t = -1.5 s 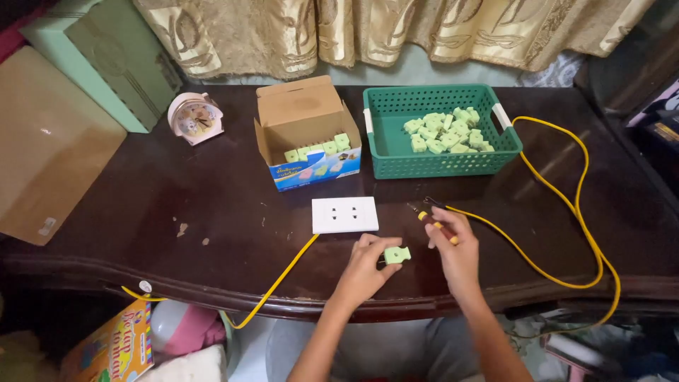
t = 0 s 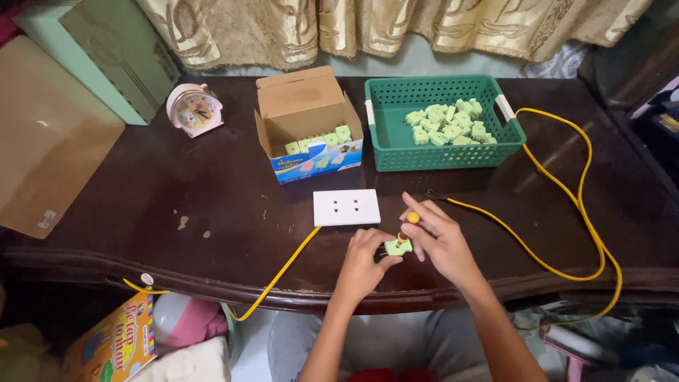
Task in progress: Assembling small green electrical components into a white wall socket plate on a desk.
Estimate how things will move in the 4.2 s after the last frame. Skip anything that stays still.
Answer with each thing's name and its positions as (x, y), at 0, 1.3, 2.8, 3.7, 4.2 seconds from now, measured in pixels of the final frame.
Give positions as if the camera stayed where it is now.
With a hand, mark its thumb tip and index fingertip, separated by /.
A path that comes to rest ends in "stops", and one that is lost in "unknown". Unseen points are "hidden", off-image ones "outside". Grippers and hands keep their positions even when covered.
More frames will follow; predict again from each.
right hand: (408, 227)/(404, 196) (414, 211)/(400, 195) (413, 212)/(398, 200) (422, 211)/(408, 201) (425, 206)/(403, 203)

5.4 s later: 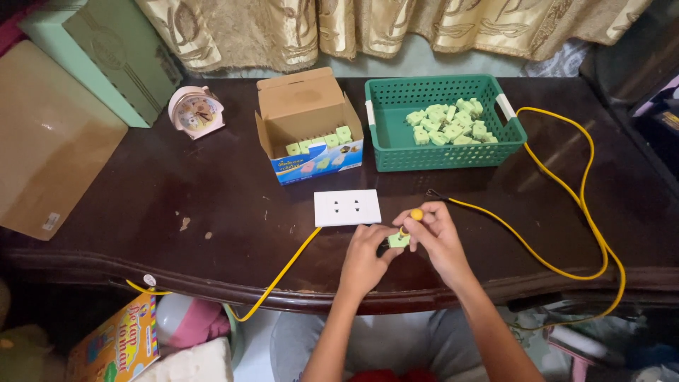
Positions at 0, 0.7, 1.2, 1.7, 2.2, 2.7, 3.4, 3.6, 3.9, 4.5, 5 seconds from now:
yellow and brown screwdriver: (410, 224) (411, 225) (411, 221) (409, 224) (412, 224) (411, 222) (411, 223) (411, 223) (415, 220) (434, 212) (426, 223)
light green plug body: (399, 241) (398, 240) (398, 240) (398, 240) (399, 240) (398, 240) (398, 240) (399, 240) (399, 240) (401, 239) (397, 258)
left hand: (401, 252)/(399, 235) (402, 251)/(398, 234) (401, 251)/(398, 234) (400, 252)/(398, 234) (402, 250)/(399, 233) (402, 250)/(398, 233) (401, 251)/(398, 234) (402, 251)/(398, 234) (401, 252)/(398, 234) (400, 251)/(396, 225) (395, 269)/(386, 232)
right hand: (410, 220)/(416, 210) (412, 221)/(419, 207) (422, 211)/(412, 199) (414, 217)/(412, 208) (416, 218)/(418, 203) (427, 208)/(410, 198) (411, 218)/(410, 201) (412, 216)/(412, 206) (418, 212)/(415, 200) (456, 198)/(449, 194) (443, 207)/(437, 208)

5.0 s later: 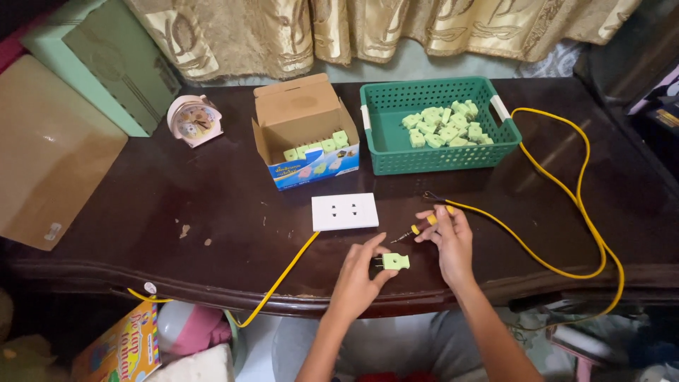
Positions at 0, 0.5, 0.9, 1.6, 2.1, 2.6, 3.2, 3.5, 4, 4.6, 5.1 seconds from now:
yellow and brown screwdriver: (423, 225) (428, 225) (418, 230) (425, 210) (424, 210) (425, 211) (423, 211) (427, 211) (438, 208) (439, 215) (435, 216)
light green plug body: (396, 261) (386, 240) (368, 251) (405, 243) (412, 240) (411, 236) (404, 233) stops
left hand: (394, 272)/(384, 235) (386, 251)/(372, 220) (368, 261)/(352, 230) (403, 254)/(403, 236) (410, 244)/(407, 244) (403, 244)/(405, 240) (415, 224)/(405, 215) (414, 221)/(402, 210) (396, 218)/(394, 210) (390, 224)/(385, 225) (385, 225)/(381, 228)
right hand: (440, 209)/(435, 210) (447, 210)/(438, 212) (429, 216)/(424, 222) (439, 213)/(439, 204) (439, 214)/(439, 203) (439, 214)/(439, 204) (438, 214)/(438, 204) (443, 212)/(441, 205) (438, 219)/(446, 221) (433, 228)/(445, 209) (431, 222)/(437, 208)

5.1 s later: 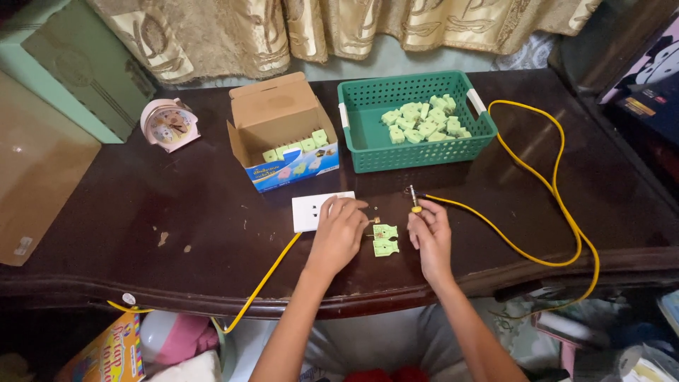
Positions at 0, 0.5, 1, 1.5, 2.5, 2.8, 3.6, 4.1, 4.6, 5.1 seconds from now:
yellow and brown screwdriver: (417, 212) (394, 226) stops
left hand: (367, 223)/(364, 226) (364, 225)/(361, 222) (368, 222)/(367, 213) (363, 224)/(363, 215) (365, 229)/(366, 221) stops
right hand: (413, 218)/(419, 204) (388, 228)/(385, 225) (386, 229)/(383, 226) (382, 230)/(384, 223) (388, 230)/(390, 220) stops

